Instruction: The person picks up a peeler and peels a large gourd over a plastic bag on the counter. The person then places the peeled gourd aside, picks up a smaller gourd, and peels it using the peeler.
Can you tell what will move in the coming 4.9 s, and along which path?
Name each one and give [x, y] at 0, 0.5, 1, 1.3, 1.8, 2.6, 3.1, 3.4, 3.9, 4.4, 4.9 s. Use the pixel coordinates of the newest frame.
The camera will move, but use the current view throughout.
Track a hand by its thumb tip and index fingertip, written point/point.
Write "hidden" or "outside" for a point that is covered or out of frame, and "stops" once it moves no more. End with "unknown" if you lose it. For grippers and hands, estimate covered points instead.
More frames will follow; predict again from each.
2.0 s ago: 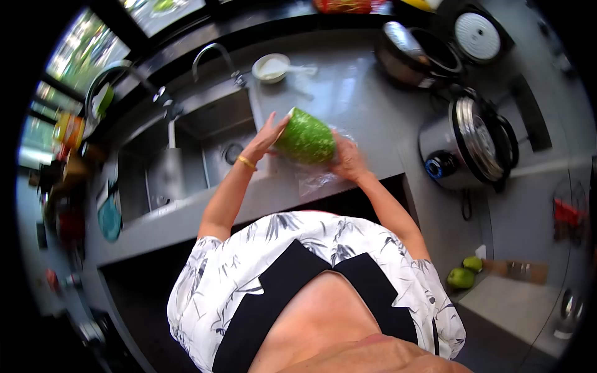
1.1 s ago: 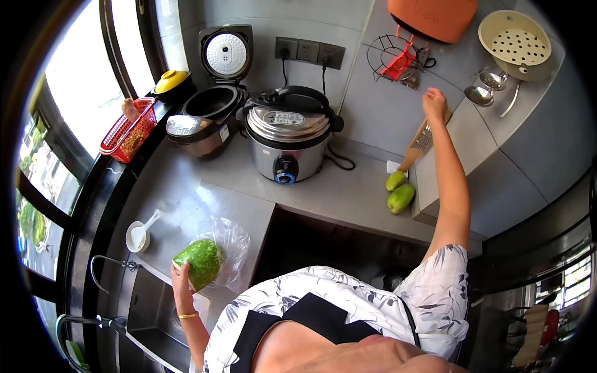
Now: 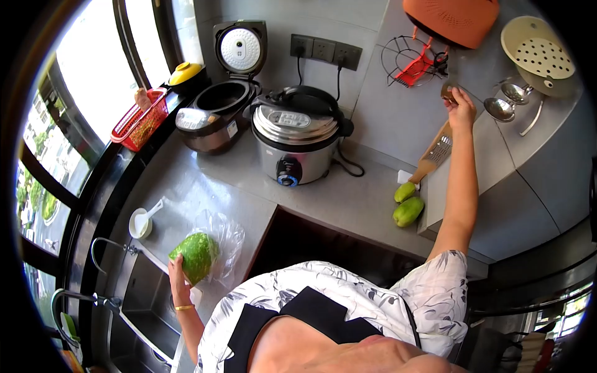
large green gourd: [194, 256] [198, 259] [194, 262] [183, 262] [182, 265] [180, 264] [181, 264] [181, 264] [182, 277] [175, 273] [176, 268]
metal peeler: [451, 93] [262, 243] [210, 239] [217, 258] [201, 231] [179, 229] [176, 264] [179, 264] [204, 239] [173, 256] [177, 267]
left hand: [178, 255]/[177, 252] [194, 264]/[178, 264] [197, 268]/[169, 270] [188, 267]/[159, 270] [199, 274]/[163, 266] [197, 272]/[155, 268] [198, 275]/[160, 274] [198, 277]/[161, 273] [200, 291]/[164, 287] [191, 283]/[156, 280] [191, 279]/[157, 273]
right hand: [455, 88]/[453, 86] [267, 234]/[267, 234] [216, 239]/[211, 236] [218, 231]/[220, 250] [220, 231]/[208, 225] [180, 218]/[193, 218] [163, 253]/[176, 246] [166, 253]/[179, 245] [200, 231]/[207, 226] [167, 240]/[181, 235] [169, 253]/[181, 249]

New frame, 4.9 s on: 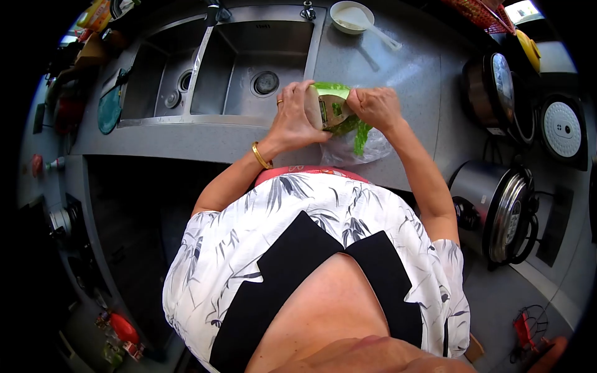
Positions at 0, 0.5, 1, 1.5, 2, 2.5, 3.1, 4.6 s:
large green gourd: [333, 108] [324, 111] [322, 115] [328, 120] [331, 122] [332, 124] [331, 126] [328, 130]
metal peeler: [335, 109] [382, 111] [349, 104] [324, 102] [320, 112] [374, 117] [376, 101] [385, 129]
left hand: [326, 134]/[313, 81] [309, 138]/[296, 88] [315, 146]/[293, 90] [322, 146]/[295, 91] [325, 139]/[295, 94] [326, 148]/[302, 99] [318, 149]/[297, 95] [313, 156]/[300, 103]
right hand: [350, 91]/[360, 104] [396, 103]/[404, 115] [365, 87]/[377, 103] [336, 78]/[353, 92] [333, 88]/[348, 101] [377, 105]/[384, 110] [395, 91]/[404, 109] [399, 114]/[408, 125]

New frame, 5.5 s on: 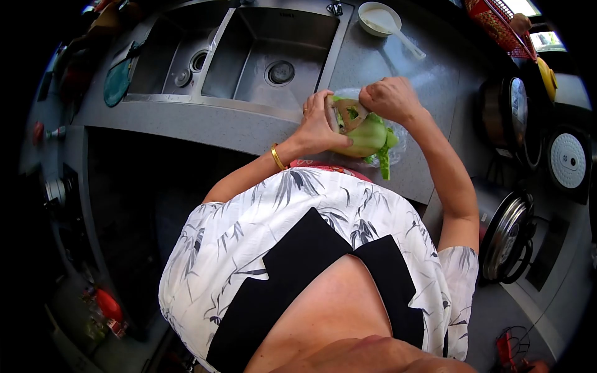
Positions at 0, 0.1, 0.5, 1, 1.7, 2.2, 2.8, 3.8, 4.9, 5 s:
large green gourd: [359, 131] [360, 130] [361, 131] [349, 129] [344, 134] [342, 131] [342, 129] [347, 130] [353, 126] [356, 125]
metal peeler: [350, 113] [355, 113] [360, 116] [407, 126] [396, 143] [376, 133] [380, 136] [392, 132] [391, 140] [389, 144]
left hand: [347, 140]/[329, 92] [350, 140]/[332, 91] [351, 142]/[336, 93] [336, 141]/[328, 98] [332, 141]/[322, 104] [331, 135]/[322, 102] [333, 128]/[323, 100] [333, 131]/[328, 98] [347, 131]/[329, 80] [351, 127]/[333, 79]
right hand: [362, 89]/[376, 101] [368, 89]/[381, 101] [373, 94]/[383, 106] [419, 117]/[421, 130] [409, 132]/[416, 143] [393, 114]/[399, 128] [399, 122]/[402, 135] [404, 120]/[408, 131] [411, 131]/[412, 145] [409, 133]/[411, 147]

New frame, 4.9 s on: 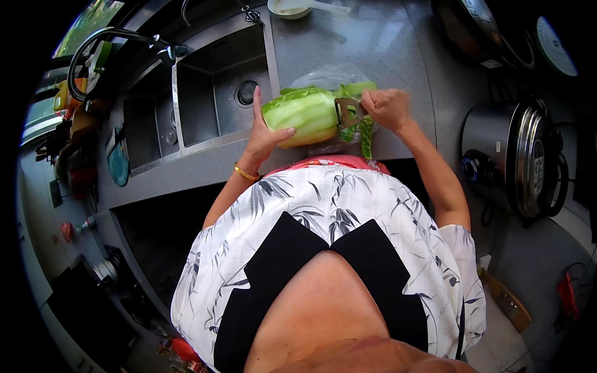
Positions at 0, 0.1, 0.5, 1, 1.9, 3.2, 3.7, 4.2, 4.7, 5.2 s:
large green gourd: [301, 117] [304, 115] [308, 107] [309, 96] [304, 92] [296, 101] [300, 94] [299, 98] [298, 101] [293, 104]
metal peeler: [350, 111] [349, 116] [372, 113] [353, 102] [332, 103] [334, 82] [310, 101] [312, 94] [348, 104] [336, 110]
left hand: [293, 126]/[262, 88] [296, 121]/[265, 85] [292, 104]/[278, 85] [293, 77]/[291, 78] [286, 68]/[291, 80] [290, 121]/[267, 68] [299, 117]/[273, 61] [294, 120]/[275, 70] [291, 124]/[270, 76] [292, 128]/[258, 82]
right hand: [364, 92]/[375, 105] [363, 95]/[375, 108] [381, 100]/[390, 111] [367, 89]/[376, 102] [354, 87]/[364, 101] [339, 88]/[330, 98] [319, 77]/[338, 91] [321, 74]/[340, 87] [360, 91]/[363, 92] [345, 89]/[351, 94]

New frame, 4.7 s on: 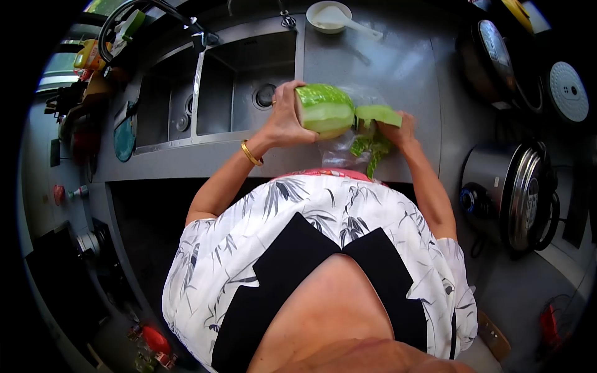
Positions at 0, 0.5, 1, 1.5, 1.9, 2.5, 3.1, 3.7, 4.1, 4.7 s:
large green gourd: [325, 110] [318, 112] [330, 115] [327, 119] [316, 121] [318, 121] [318, 122] [313, 119] stops
metal peeler: [366, 121] [357, 124] [326, 116] [356, 113] [367, 121] [368, 124] [367, 123] [366, 129] [365, 114] [370, 110]
left hand: [313, 130]/[303, 81] [314, 134]/[288, 84] [328, 136]/[308, 83] [321, 142]/[306, 92] [303, 143]/[291, 97] [302, 141]/[292, 97] [301, 142]/[293, 99] [296, 135]/[290, 96] stops
right hand: [378, 112]/[381, 113] [369, 106]/[372, 112] [340, 90]/[345, 94] [371, 103]/[371, 104] [385, 116]/[386, 115] [386, 114]/[389, 120] [386, 116]/[390, 118] [386, 125]/[384, 117] [384, 116]/[386, 107] [385, 116]/[392, 121]

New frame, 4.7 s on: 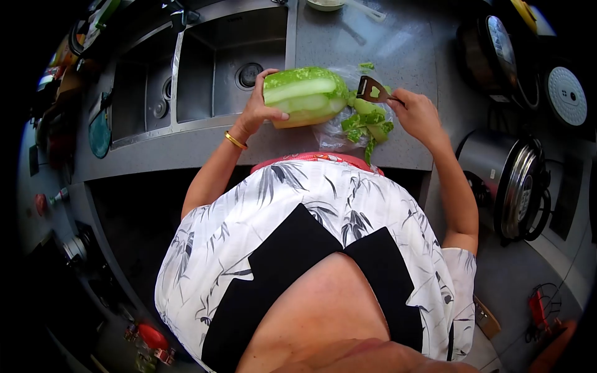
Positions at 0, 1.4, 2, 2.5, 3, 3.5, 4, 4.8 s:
large green gourd: [305, 97] [311, 103] [312, 101] [328, 99] [336, 97] [325, 103] [309, 100] [319, 96]
metal peeler: [373, 91] [374, 101] [373, 101] [356, 107] [340, 104] [378, 103] [353, 103] [374, 92]
left hand: [286, 116]/[279, 72] [289, 124]/[283, 76] [292, 120]/[287, 73] [317, 126]/[299, 59] [324, 123]/[317, 62] [306, 129]/[299, 72] [296, 117]/[286, 70] [299, 125]/[290, 68]
right hand: [390, 100]/[397, 105] [383, 89]/[394, 106] [391, 88]/[396, 103] [373, 88]/[382, 107] [358, 80]/[373, 97] [389, 91]/[398, 105] [371, 86]/[382, 102] [390, 79]/[395, 94]

